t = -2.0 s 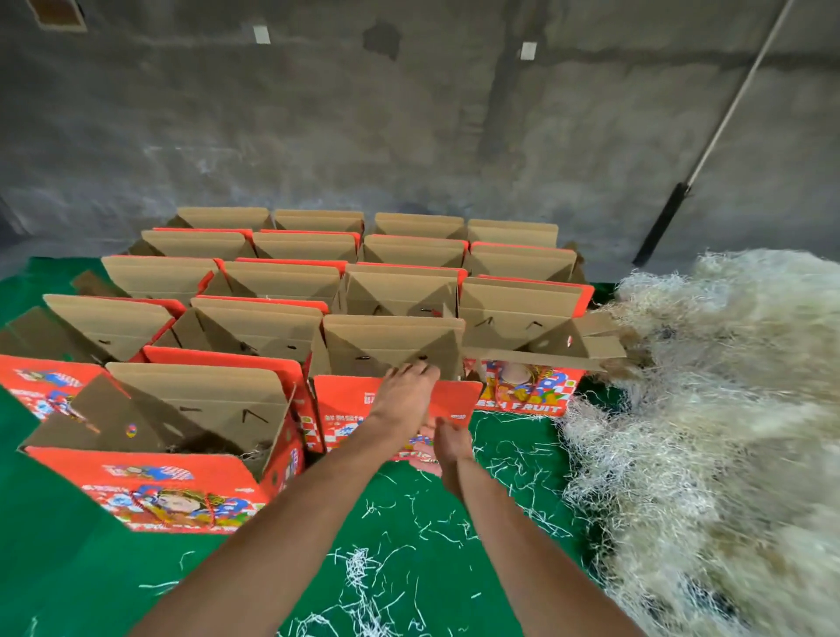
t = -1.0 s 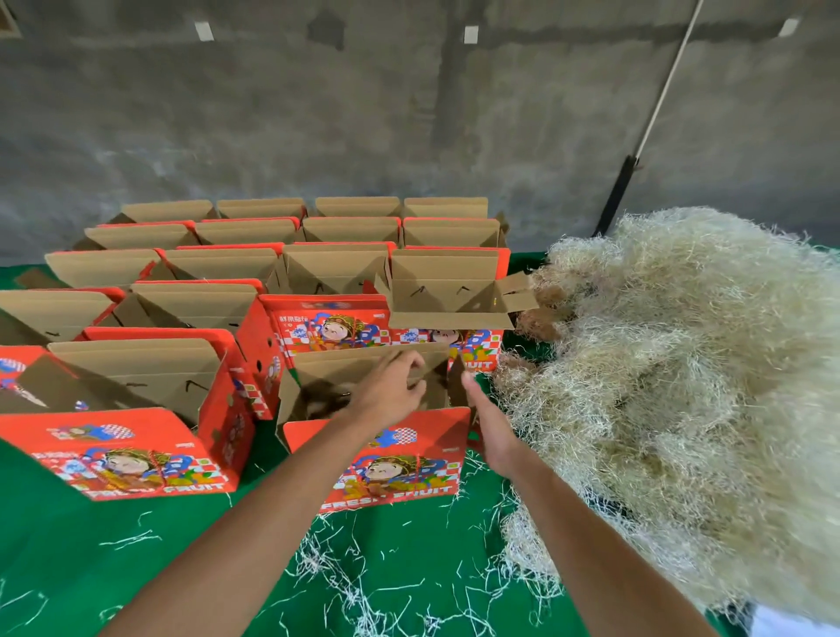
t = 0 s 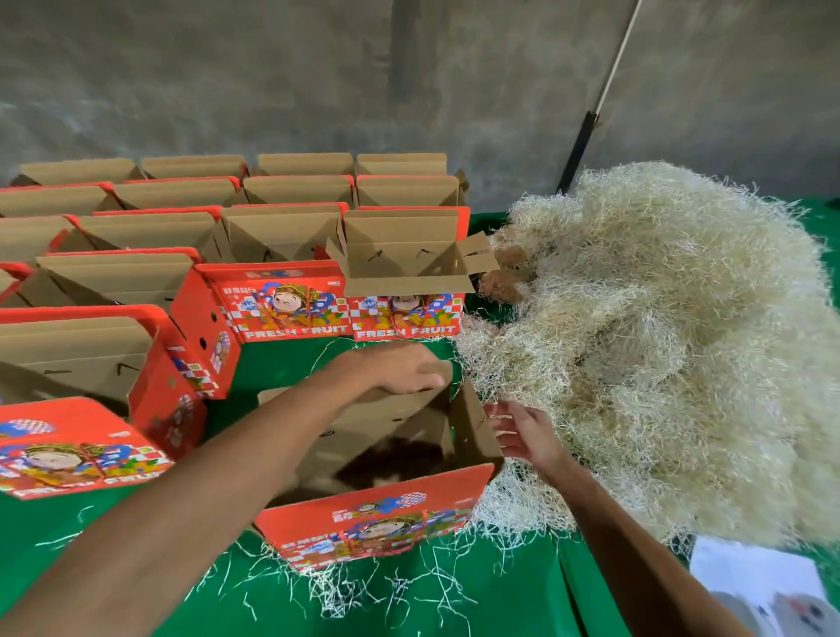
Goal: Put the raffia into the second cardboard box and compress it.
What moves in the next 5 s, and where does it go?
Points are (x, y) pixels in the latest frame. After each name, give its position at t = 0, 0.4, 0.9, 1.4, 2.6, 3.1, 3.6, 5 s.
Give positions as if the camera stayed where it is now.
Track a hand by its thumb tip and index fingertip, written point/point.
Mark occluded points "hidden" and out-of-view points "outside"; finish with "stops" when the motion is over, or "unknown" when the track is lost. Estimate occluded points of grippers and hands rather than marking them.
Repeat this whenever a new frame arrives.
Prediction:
red cardboard fruit box: (374, 475) (385, 463) stops
bunch of pale raffia: hidden hidden (590, 334) (570, 317) (378, 265) (358, 296) (362, 350) (365, 377)
left hand: (443, 381)/(431, 386) (516, 375)/(514, 380) (572, 351)/(572, 339) (557, 326)/(558, 324) (302, 275)/(347, 300) (316, 291)/(343, 314) (330, 308)/(308, 314) (315, 304)/(321, 296)
right hand: (506, 405)/(486, 416) (557, 389)/(547, 386) (604, 318)/(620, 274) (588, 313)/(580, 294) (413, 234)/(395, 230) (413, 311)/(379, 287) (363, 296)/(382, 276) (423, 253)/(419, 311)

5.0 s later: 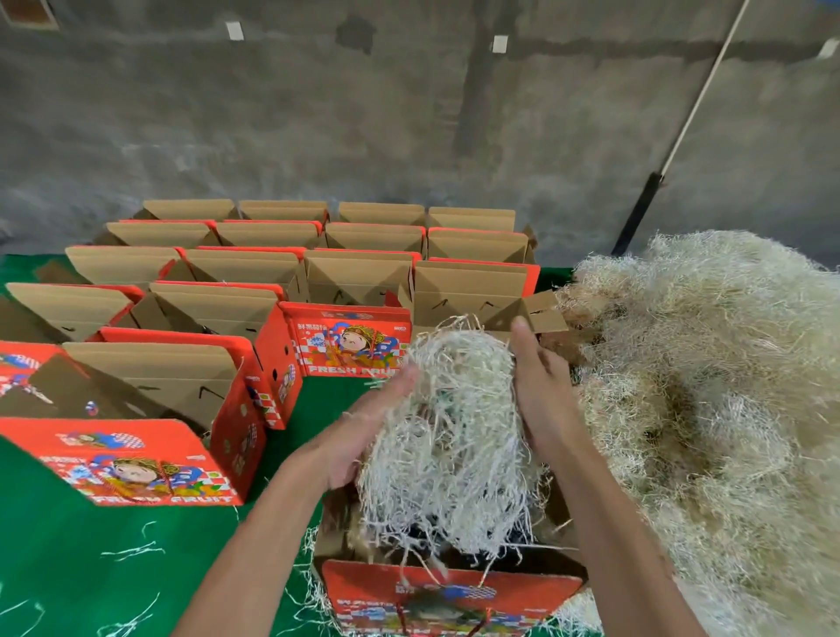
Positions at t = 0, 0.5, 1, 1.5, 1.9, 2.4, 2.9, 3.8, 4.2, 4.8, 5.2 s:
bunch of pale raffia: (451, 443) (443, 440) (422, 447) (437, 434) (468, 424) (438, 373) (448, 410) (449, 430) (444, 444) (437, 481) (446, 513)
left hand: (417, 367)/(413, 354) (437, 406)/(382, 386) (410, 418)/(364, 383) (369, 349)/(388, 379) (457, 452)/(449, 430) (450, 418)/(425, 384) (396, 377)/(384, 400) (438, 429)/(423, 407) (425, 423)/(409, 401) (413, 426)/(412, 419) (420, 515)/(389, 467)
right hand: (520, 324)/(506, 378) (504, 334)/(501, 381) (472, 347)/(454, 368) (509, 326)/(496, 351) (514, 332)/(491, 320) (452, 367)/(496, 352) (504, 358)/(508, 412) (502, 379)/(482, 366) (517, 367)/(514, 407) (462, 437)/(476, 432) (486, 510)/(483, 509)

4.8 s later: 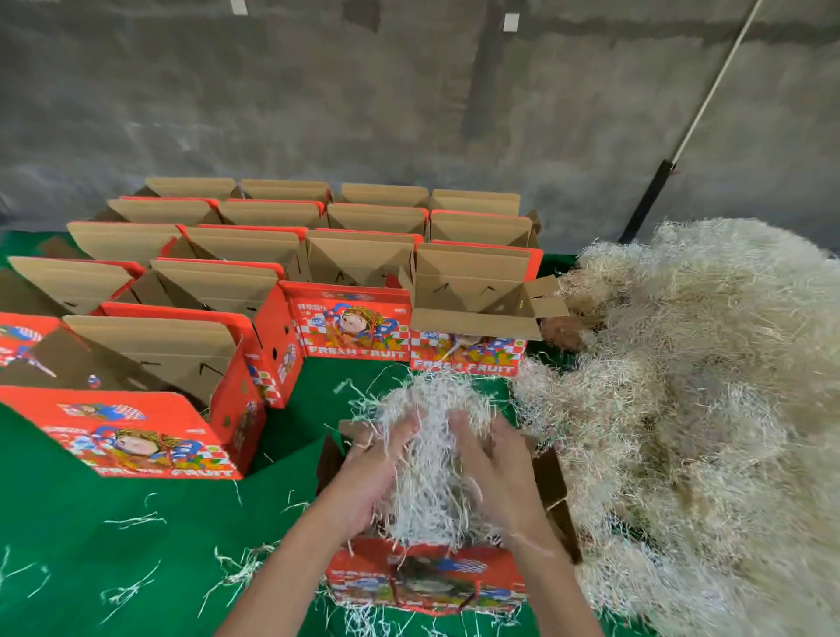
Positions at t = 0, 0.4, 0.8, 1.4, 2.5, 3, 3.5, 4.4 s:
bunch of pale raffia: (430, 456) (438, 487) (428, 497) (424, 503) (429, 500) (443, 517) (432, 540) (427, 532)
left hand: (407, 400)/(408, 396) (412, 487)/(384, 442) (439, 534)/(398, 471) (408, 570)/(402, 537) (425, 501)/(399, 485) (396, 485)/(396, 484) (391, 496)/(389, 494) (392, 507)/(347, 498)
right hand: (456, 413)/(471, 410) (477, 484)/(475, 484) (452, 558)/(454, 545) (444, 539)/(453, 494) (449, 520)/(459, 484) (525, 495)/(506, 489) (490, 515)/(474, 526) (482, 504)/(482, 518)

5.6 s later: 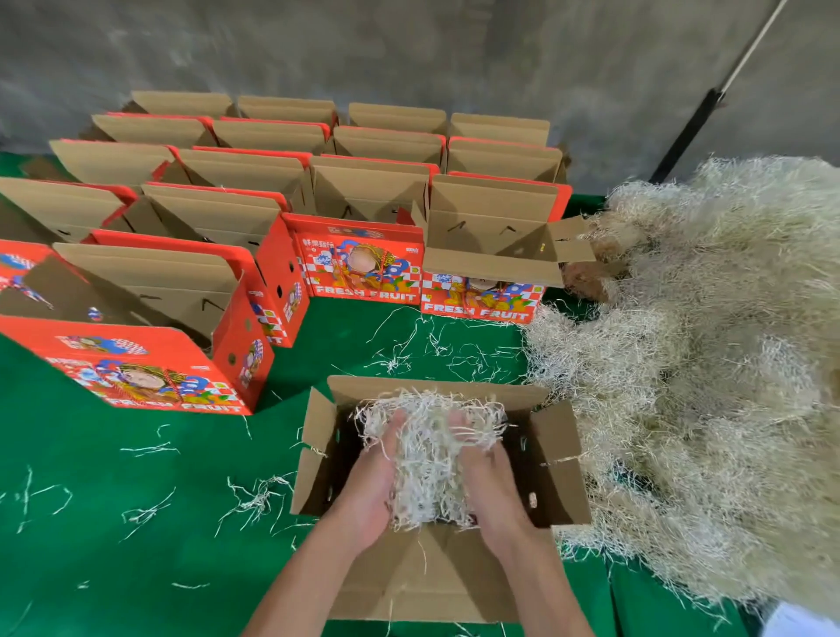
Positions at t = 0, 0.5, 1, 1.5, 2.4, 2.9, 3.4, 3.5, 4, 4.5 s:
bunch of pale raffia: (429, 453) (442, 439) (420, 430) (417, 434) (429, 437) (429, 447) (426, 443) (424, 443) (428, 457) (424, 471)
left hand: (401, 408)/(396, 415) (390, 398)/(367, 403) (421, 428)/(383, 414) (407, 444)/(422, 426) (369, 388)/(372, 405) (361, 389)/(360, 427) (381, 412)/(357, 433) (380, 412)/(354, 430) (402, 458)/(403, 457) (371, 487)/(385, 441)
right hand: (452, 427)/(449, 416) (504, 422)/(502, 429) (448, 450)/(447, 392) (415, 408)/(421, 396) (493, 393)/(496, 407) (493, 401)/(485, 423) (472, 425)/(483, 410) (476, 422)/(482, 414) (451, 442)/(437, 438) (447, 451)/(445, 432)

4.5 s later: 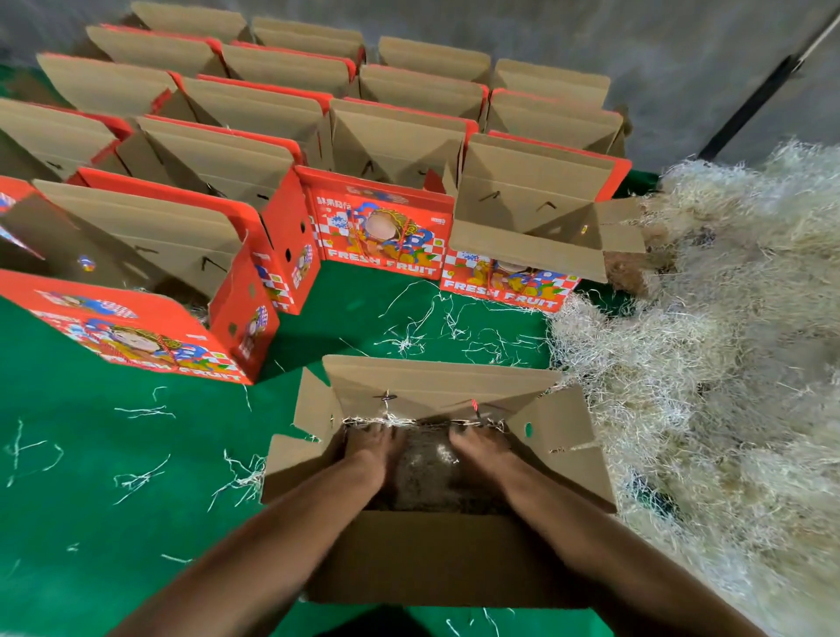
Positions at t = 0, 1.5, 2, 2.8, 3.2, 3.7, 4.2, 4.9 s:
left hand: (374, 478)/(392, 428) (380, 455)/(385, 451) (391, 450)/(422, 424) (398, 468)/(414, 456) (391, 467)/(412, 444) (385, 449)/(390, 427) (386, 446)/(399, 428) (385, 452)/(390, 446)
right hand: (458, 448)/(456, 426) (473, 452)/(463, 442) (448, 475)/(429, 437) (461, 489)/(437, 453) (470, 478)/(467, 468) (472, 445)/(471, 442) (471, 456)/(458, 440) (470, 470)/(463, 467)

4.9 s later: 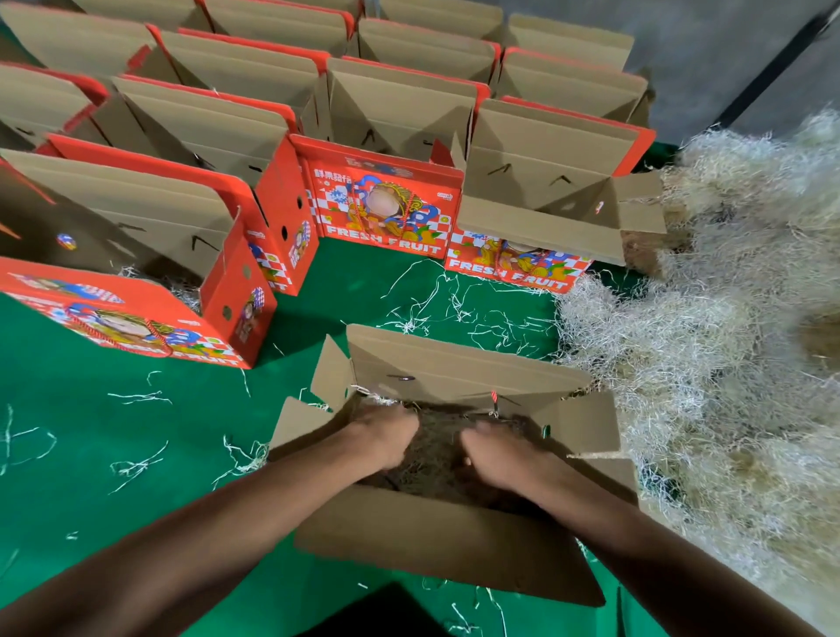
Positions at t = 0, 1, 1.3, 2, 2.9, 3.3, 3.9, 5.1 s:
left hand: (389, 439)/(394, 433) (385, 444)/(400, 428) (390, 459)/(391, 455) (373, 459)/(372, 446) (383, 455)/(383, 441) (376, 462)/(370, 447) (451, 396)/(436, 404) (430, 383)/(460, 329)
right hand: (476, 457)/(469, 453) (478, 448)/(471, 440) (447, 486)/(444, 478) (476, 497)/(477, 485) (478, 479)/(475, 463) (479, 492)/(476, 469) (496, 408)/(499, 422) (571, 446)/(569, 452)

